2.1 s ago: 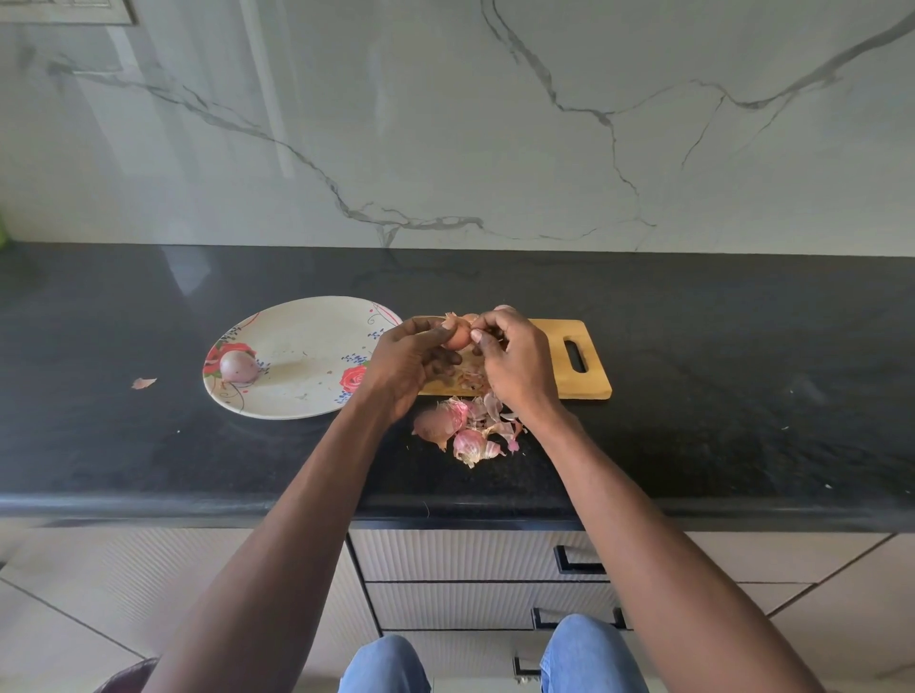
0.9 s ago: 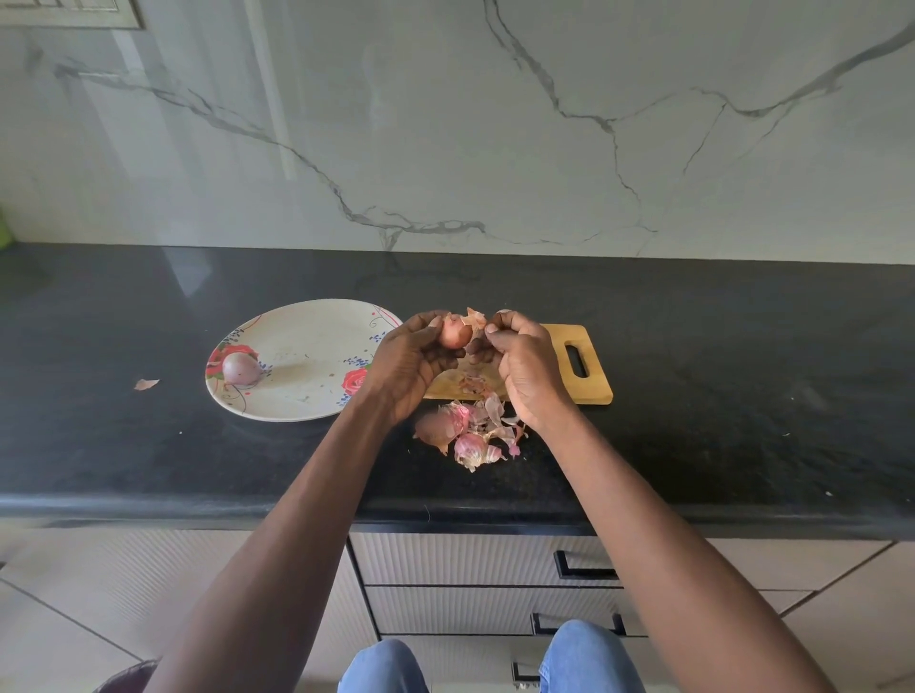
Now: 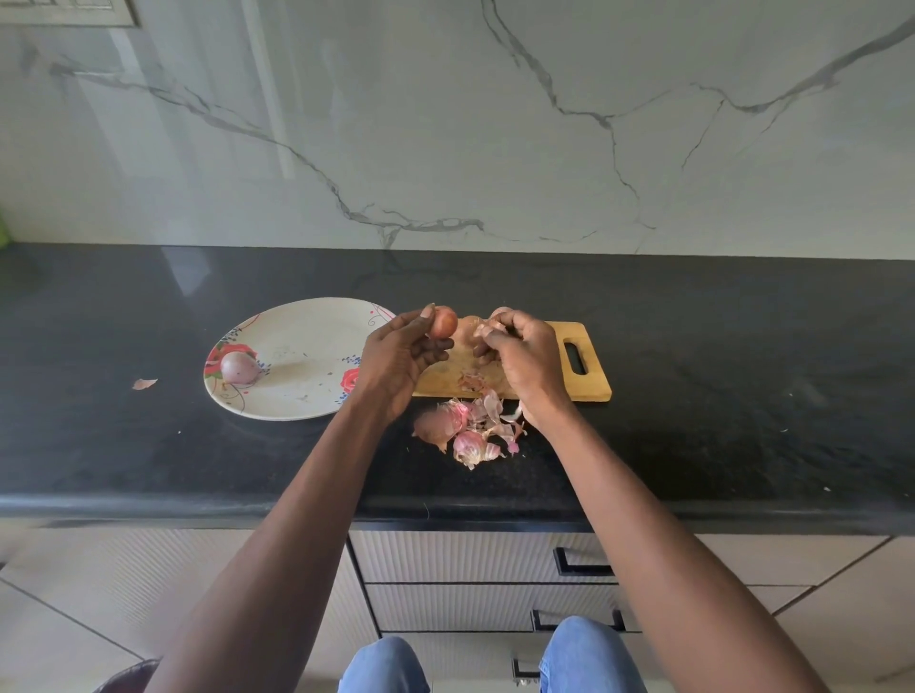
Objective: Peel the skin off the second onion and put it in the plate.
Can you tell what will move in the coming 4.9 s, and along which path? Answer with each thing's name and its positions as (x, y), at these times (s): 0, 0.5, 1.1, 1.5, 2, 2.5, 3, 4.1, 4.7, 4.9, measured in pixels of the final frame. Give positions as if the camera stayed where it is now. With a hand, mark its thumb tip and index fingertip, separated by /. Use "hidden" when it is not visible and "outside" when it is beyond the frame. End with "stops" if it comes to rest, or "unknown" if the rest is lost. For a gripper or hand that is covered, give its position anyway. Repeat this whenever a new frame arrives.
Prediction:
small reddish onion: (442, 321) (452, 330) (458, 329) (460, 332) (460, 329) (449, 327) (446, 323) (462, 332) stops
left hand: (430, 316)/(437, 317) (449, 327)/(447, 323) (454, 332)/(458, 320) (452, 335)/(458, 321) (451, 327)/(457, 319) (435, 324)/(449, 322) (429, 318)/(444, 321) (455, 336)/(458, 327) stops
right hand: (486, 333)/(481, 338) (469, 337)/(473, 326) (474, 329)/(480, 322) (475, 332)/(475, 343) (484, 327)/(478, 334) (481, 333)/(477, 336) (495, 333)/(500, 334) (471, 325)/(473, 338) (472, 331)/(478, 328) (478, 325)/(480, 324)

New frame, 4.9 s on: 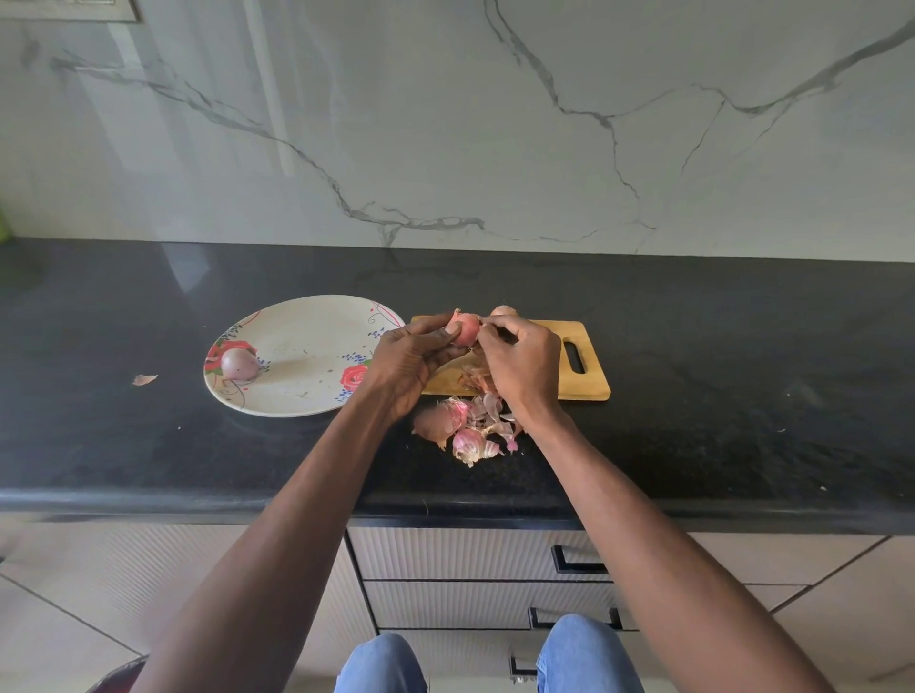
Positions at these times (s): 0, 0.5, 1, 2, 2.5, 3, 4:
right hand: (479, 323)/(480, 322) (479, 334)/(477, 331) (494, 327)/(492, 324) (474, 331)/(481, 340) (481, 327)/(478, 336) (494, 324)/(488, 340) (491, 328)/(487, 328)

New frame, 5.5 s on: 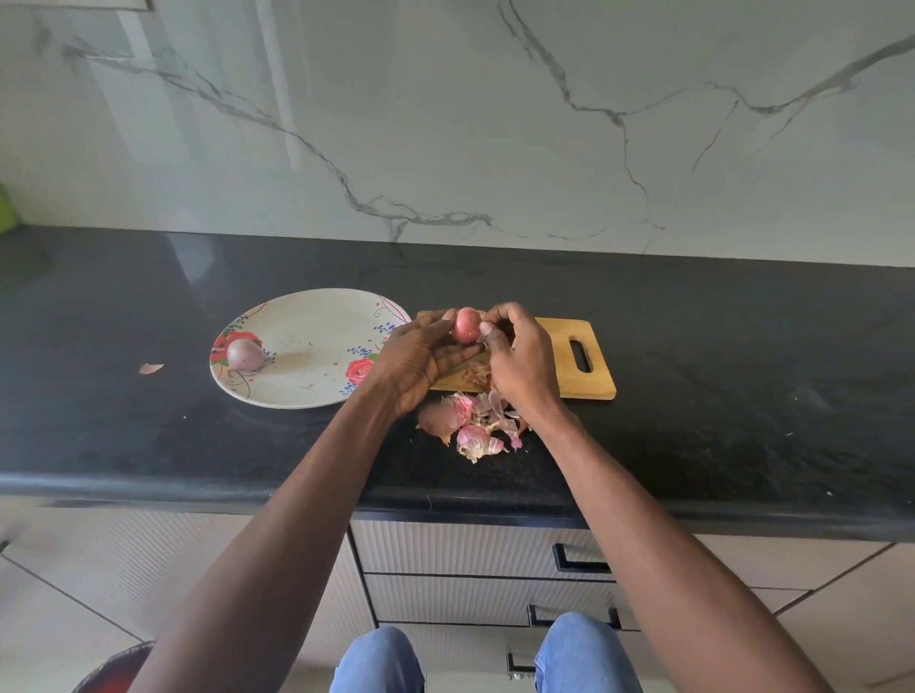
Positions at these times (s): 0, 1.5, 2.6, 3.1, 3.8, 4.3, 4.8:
right hand: (486, 325)/(485, 322) (484, 331)/(484, 322) (488, 322)/(484, 328) (489, 332)/(485, 325) (465, 338)/(472, 315) (494, 327)/(492, 322) (486, 319)/(488, 304)

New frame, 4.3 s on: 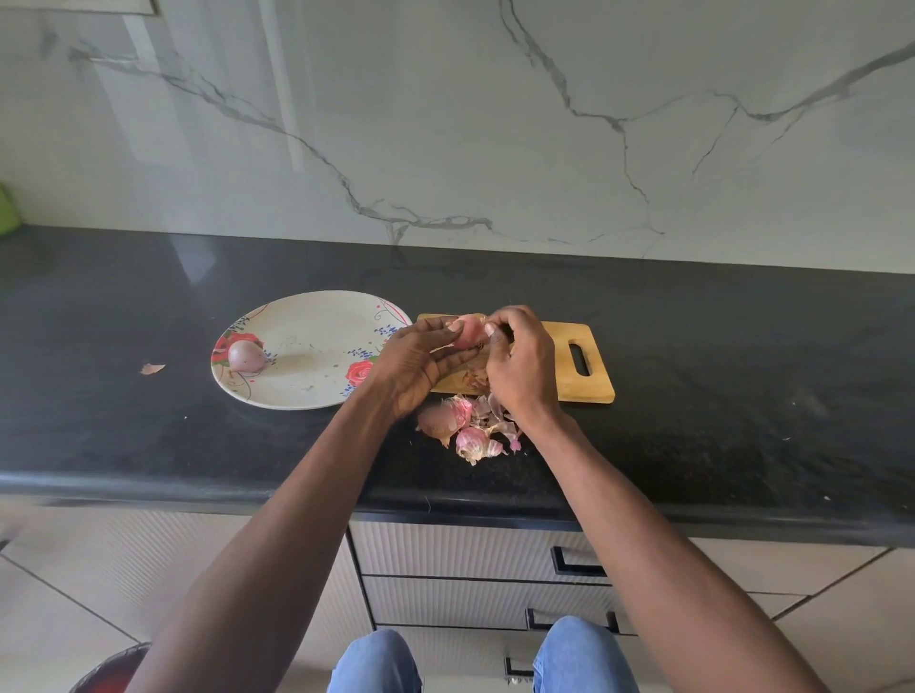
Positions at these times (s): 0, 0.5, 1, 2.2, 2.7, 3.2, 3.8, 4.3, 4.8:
right hand: (493, 330)/(492, 325) (486, 322)/(488, 307) (482, 332)/(487, 319) (482, 330)/(486, 319) (499, 326)/(492, 322) (475, 330)/(483, 316) (491, 330)/(487, 327) (495, 324)/(486, 325) (511, 324)/(508, 319)

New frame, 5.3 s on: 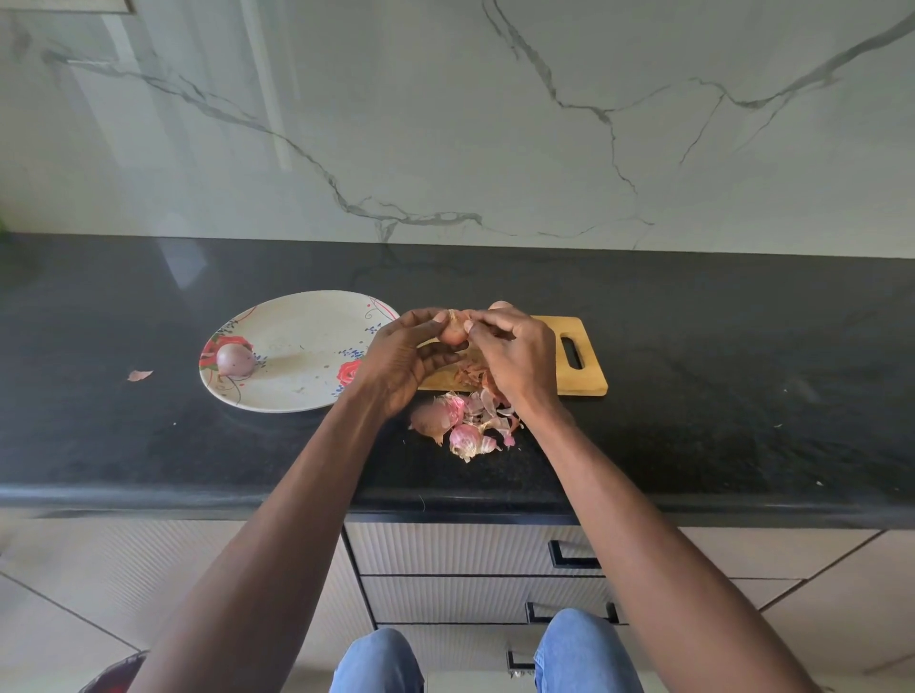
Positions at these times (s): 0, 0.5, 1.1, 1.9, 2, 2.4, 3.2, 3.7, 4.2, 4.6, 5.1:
right hand: (470, 324)/(473, 313) (470, 337)/(475, 344) (471, 337)/(473, 339) (472, 334)/(475, 326) (472, 339)/(476, 334) (472, 338)/(482, 343) (474, 315)/(480, 338) (482, 322)/(479, 327) (462, 323)/(474, 314) (473, 335)/(482, 353) (475, 323)/(477, 316)

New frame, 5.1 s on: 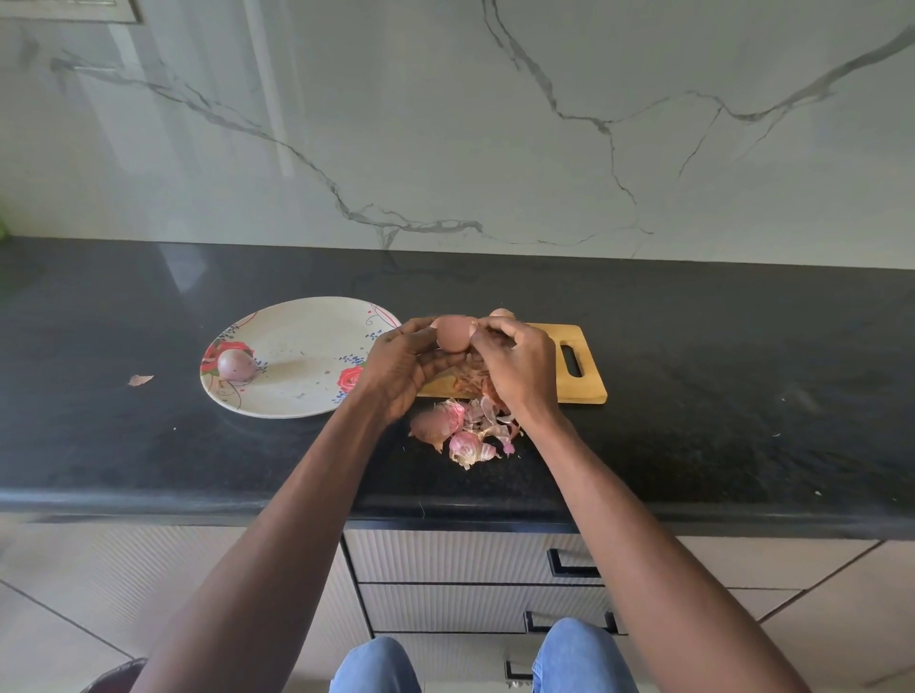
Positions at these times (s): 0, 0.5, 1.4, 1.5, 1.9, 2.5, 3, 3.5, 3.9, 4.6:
left hand: (439, 335)/(448, 328) (448, 334)/(454, 330) (458, 343)/(460, 329) (457, 343)/(463, 330) (451, 334)/(456, 330) (438, 321)/(445, 323) (439, 326)/(450, 317) (443, 335)/(453, 327) (442, 335)/(450, 327) (452, 343)/(450, 324)
right hand: (475, 330)/(477, 323) (490, 333)/(488, 332) (467, 337)/(486, 370) (466, 332)/(482, 364) (480, 331)/(477, 349) (477, 337)/(474, 330) (473, 333)/(476, 323) (460, 351)/(466, 330) (461, 348)/(466, 331) (472, 338)/(469, 321)

